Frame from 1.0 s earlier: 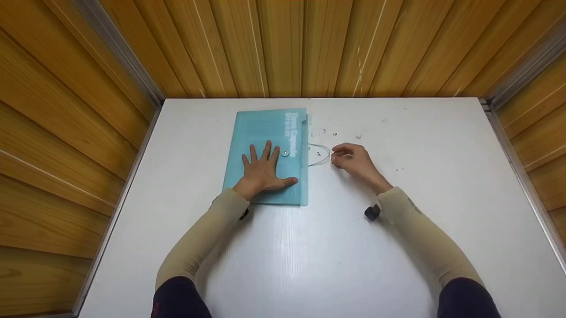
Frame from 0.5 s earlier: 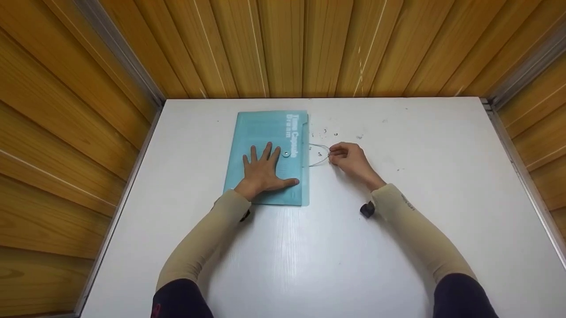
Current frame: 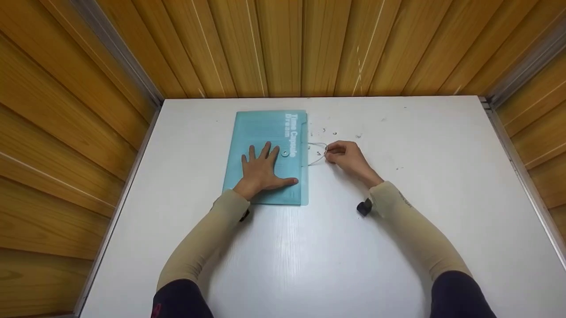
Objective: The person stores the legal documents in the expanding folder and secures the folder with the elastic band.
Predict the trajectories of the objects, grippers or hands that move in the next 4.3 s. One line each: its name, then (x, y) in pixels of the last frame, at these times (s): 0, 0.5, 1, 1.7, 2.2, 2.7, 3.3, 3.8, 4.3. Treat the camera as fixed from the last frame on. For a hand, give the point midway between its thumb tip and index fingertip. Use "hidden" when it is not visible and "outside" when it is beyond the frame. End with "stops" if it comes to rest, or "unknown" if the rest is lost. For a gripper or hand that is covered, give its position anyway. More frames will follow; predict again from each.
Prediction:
thin elastic cord loop: (321, 154) (313, 153) (306, 153) (295, 155) (287, 151) (284, 152) (282, 153) (283, 153) hidden
right hand: (331, 156) (320, 149) (309, 149) (295, 152) (293, 155) stops

